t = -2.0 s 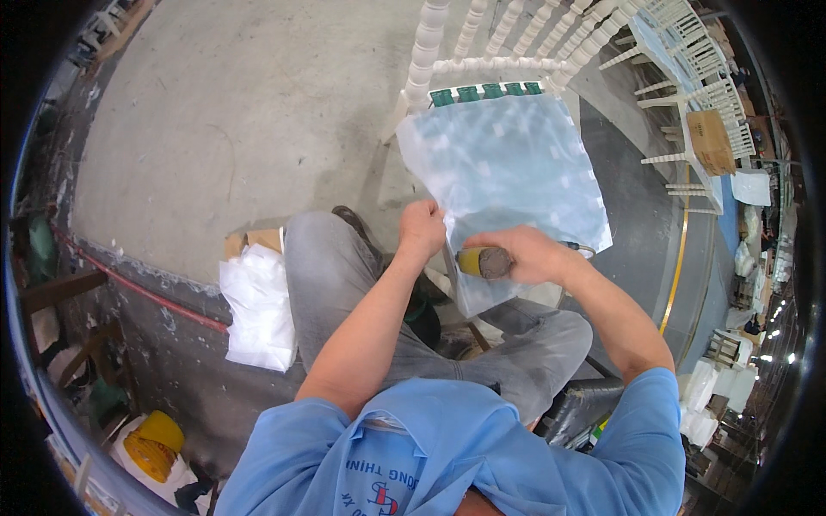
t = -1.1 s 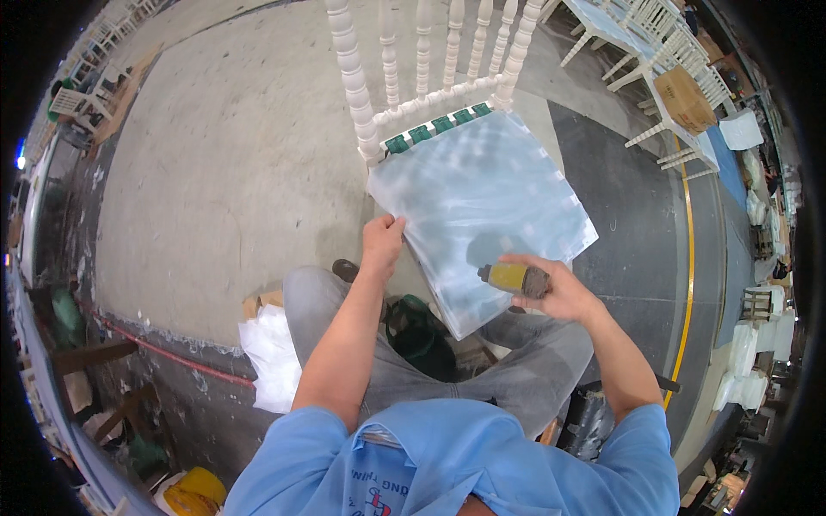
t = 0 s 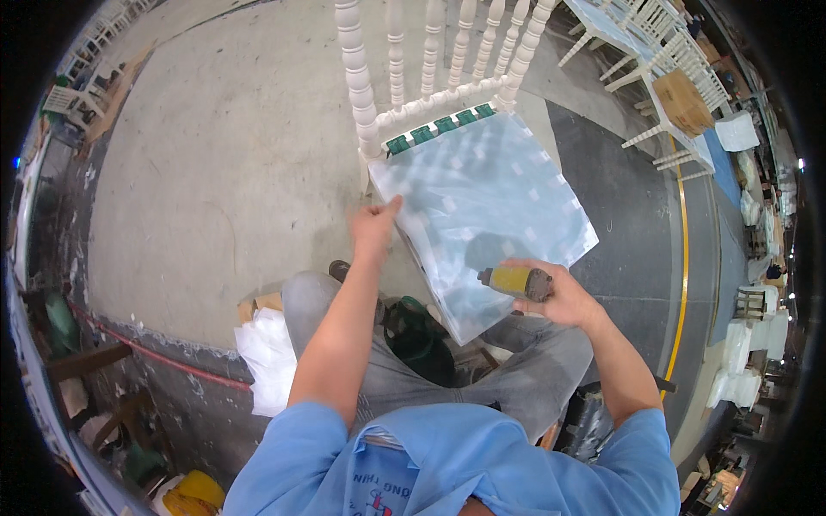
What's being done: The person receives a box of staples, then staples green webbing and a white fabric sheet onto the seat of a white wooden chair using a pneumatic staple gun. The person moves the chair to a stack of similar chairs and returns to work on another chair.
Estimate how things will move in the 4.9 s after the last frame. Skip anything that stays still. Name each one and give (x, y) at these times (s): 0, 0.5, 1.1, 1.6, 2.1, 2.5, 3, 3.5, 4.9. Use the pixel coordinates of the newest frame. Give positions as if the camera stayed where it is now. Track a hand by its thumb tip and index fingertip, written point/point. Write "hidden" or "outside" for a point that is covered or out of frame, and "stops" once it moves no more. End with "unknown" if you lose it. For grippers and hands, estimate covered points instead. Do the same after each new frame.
yellow pneumatic staple gun: (518, 281) (493, 262) (442, 246) (437, 250) (463, 212) (421, 188) (421, 186) (487, 189) (573, 328)
left hand: (397, 201)/(390, 210) (403, 222)/(396, 229) (404, 225)/(396, 232) (407, 225)/(398, 233) (391, 193)/(382, 203) (389, 193)/(385, 201) (390, 193)/(386, 200) (372, 176)/(368, 183) (559, 347)/(566, 313)
right hand: (514, 309)/(503, 266) (493, 289)/(473, 246) (453, 266)/(422, 236) (451, 266)/(418, 239) (470, 239)/(443, 199) (433, 211)/(400, 183) (428, 209)/(414, 188) (476, 176)/(471, 181) (610, 446)/(611, 441)

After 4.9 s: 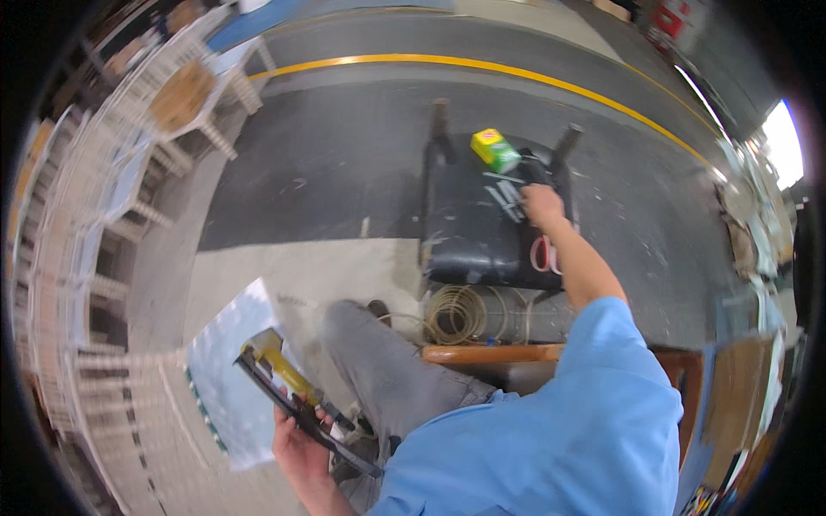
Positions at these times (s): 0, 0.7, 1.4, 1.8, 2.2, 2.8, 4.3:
yellow pneumatic staple gun: (289, 384) (256, 440) (270, 425) (239, 407) (235, 451) (196, 464) (236, 402)
white fabric sheet: (245, 374) (245, 374) (245, 374) (245, 374) (245, 374) (270, 368) (265, 377)
strip of metal staples: (516, 196) (267, 436) hidden hidden hidden hidden hidden
left hand: (290, 422)/(280, 388) (309, 432)/(271, 418) (288, 436)/(271, 410) (308, 428)/(290, 418) (259, 448)/(259, 434) (244, 451)/(257, 458) (242, 452)/(246, 450)
right hand: (527, 198)/(522, 194) (273, 437)/(260, 430) (263, 375)/(278, 403) (223, 355)/(238, 372) (227, 423)/(240, 417) (219, 447)/(196, 446) (239, 393)/(239, 384)

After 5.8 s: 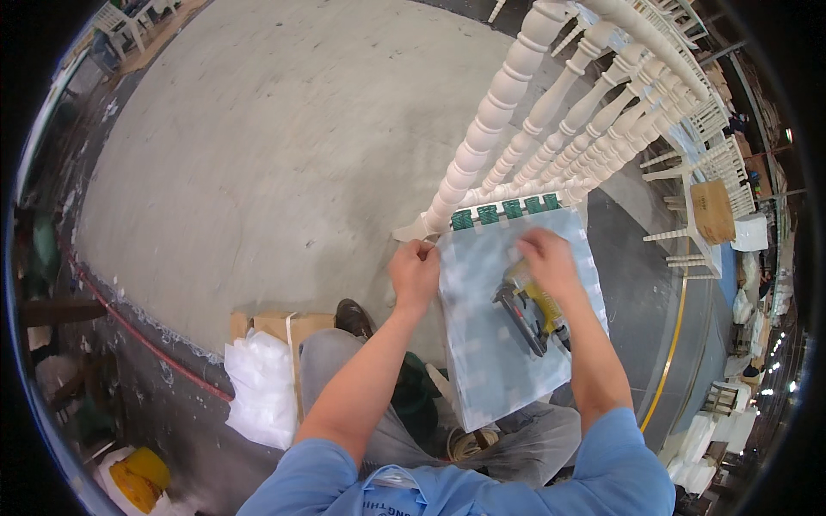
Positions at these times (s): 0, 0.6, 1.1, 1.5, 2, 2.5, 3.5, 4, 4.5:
yellow pneumatic staple gun: (530, 307) (538, 295) (472, 235) (466, 236) (682, 434) (580, 509) hidden hidden hidden
white wooden chair with green webbing: (514, 232) (514, 232) (514, 232) (514, 232) (514, 232) (514, 232) (598, 234) (726, 271) (741, 125)
white fabric sheet: (516, 310) (518, 312) (519, 311) (527, 309) (527, 309) (527, 309) (626, 328) (677, 321) (697, 184)
left hand: (437, 248)/(433, 251) (440, 246)/(430, 246) (442, 244)/(438, 254) (437, 246)/(435, 251) (438, 224)/(444, 226) (468, 284)/(439, 274) outside (786, 203)/(778, 207) unknown
right hand: (520, 248)/(523, 239) (530, 303)/(534, 276) (480, 263)/(464, 227) (471, 265)/(456, 225) (694, 427)/(686, 418) outside/(595, 509) (710, 336)/(698, 330) (781, 291)/(771, 266) unknown

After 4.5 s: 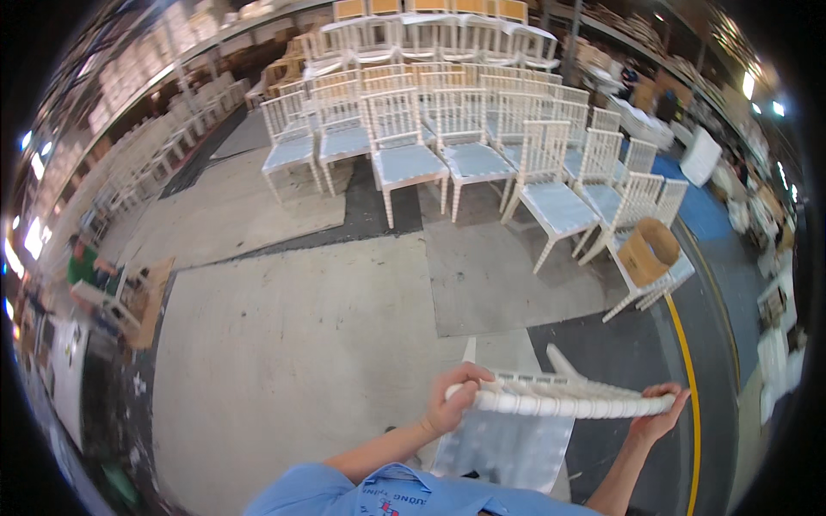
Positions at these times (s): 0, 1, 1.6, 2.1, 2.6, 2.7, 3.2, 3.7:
white wooden chair with green webbing: (519, 415) (294, 128) (325, 134) (332, 150) (351, 140) (351, 140) (351, 140) hidden
white fabric sheet: (503, 449) (303, 163) (328, 162) (334, 179) (361, 165) (361, 165) (361, 165) hidden
left hand: (474, 387)/(488, 380) (224, 128)/(236, 127) (285, 104)/(291, 106) (304, 115)/(307, 118) (317, 152)/(319, 156) (278, 174)/(280, 182) (224, 197)/(226, 199) (210, 168)/(211, 176)
right hand: (691, 389)/(666, 392) (361, 85)/(353, 94) (359, 85)/(355, 92) (367, 104)/(365, 108) (361, 103)/(370, 102) (346, 107)/(354, 103) (322, 121)/(333, 118) (285, 125)/(294, 122)

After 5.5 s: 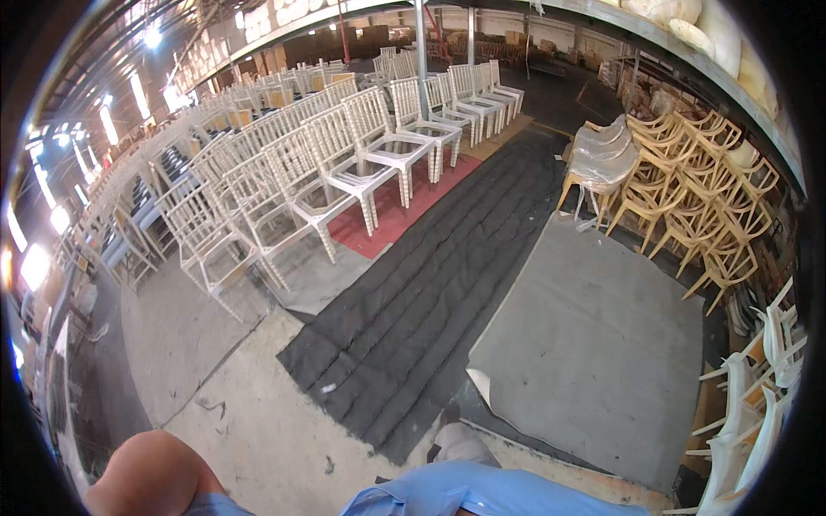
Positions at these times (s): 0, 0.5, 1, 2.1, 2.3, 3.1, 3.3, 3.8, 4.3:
right hand: (550, 480)/(552, 477) (550, 253)/(555, 252) (499, 259)/(502, 269) (454, 118)/(449, 128) (444, 114)/(440, 122) (412, 127)/(410, 131) (412, 128)/(410, 132) (413, 124)/(413, 128) (423, 113)/(423, 116)

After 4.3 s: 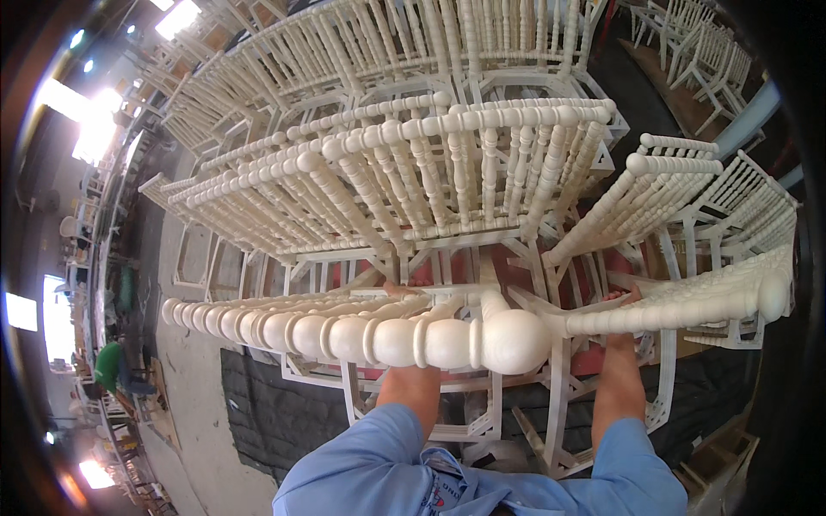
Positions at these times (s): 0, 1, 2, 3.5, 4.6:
bare white wooden chair frame: (400, 342) (313, 505) outside outside (165, 506)
bare white wooden chair frame: (626, 333) outside (388, 409) (142, 398) (128, 420)
left hand: (379, 278)/(397, 279) (239, 435)/(259, 433) outside outside outside/(164, 515)
right hand: (636, 282)/(625, 292) (692, 464)/(679, 463) (388, 394)/(380, 396) (127, 396)/(131, 399) (119, 418)/(122, 421)

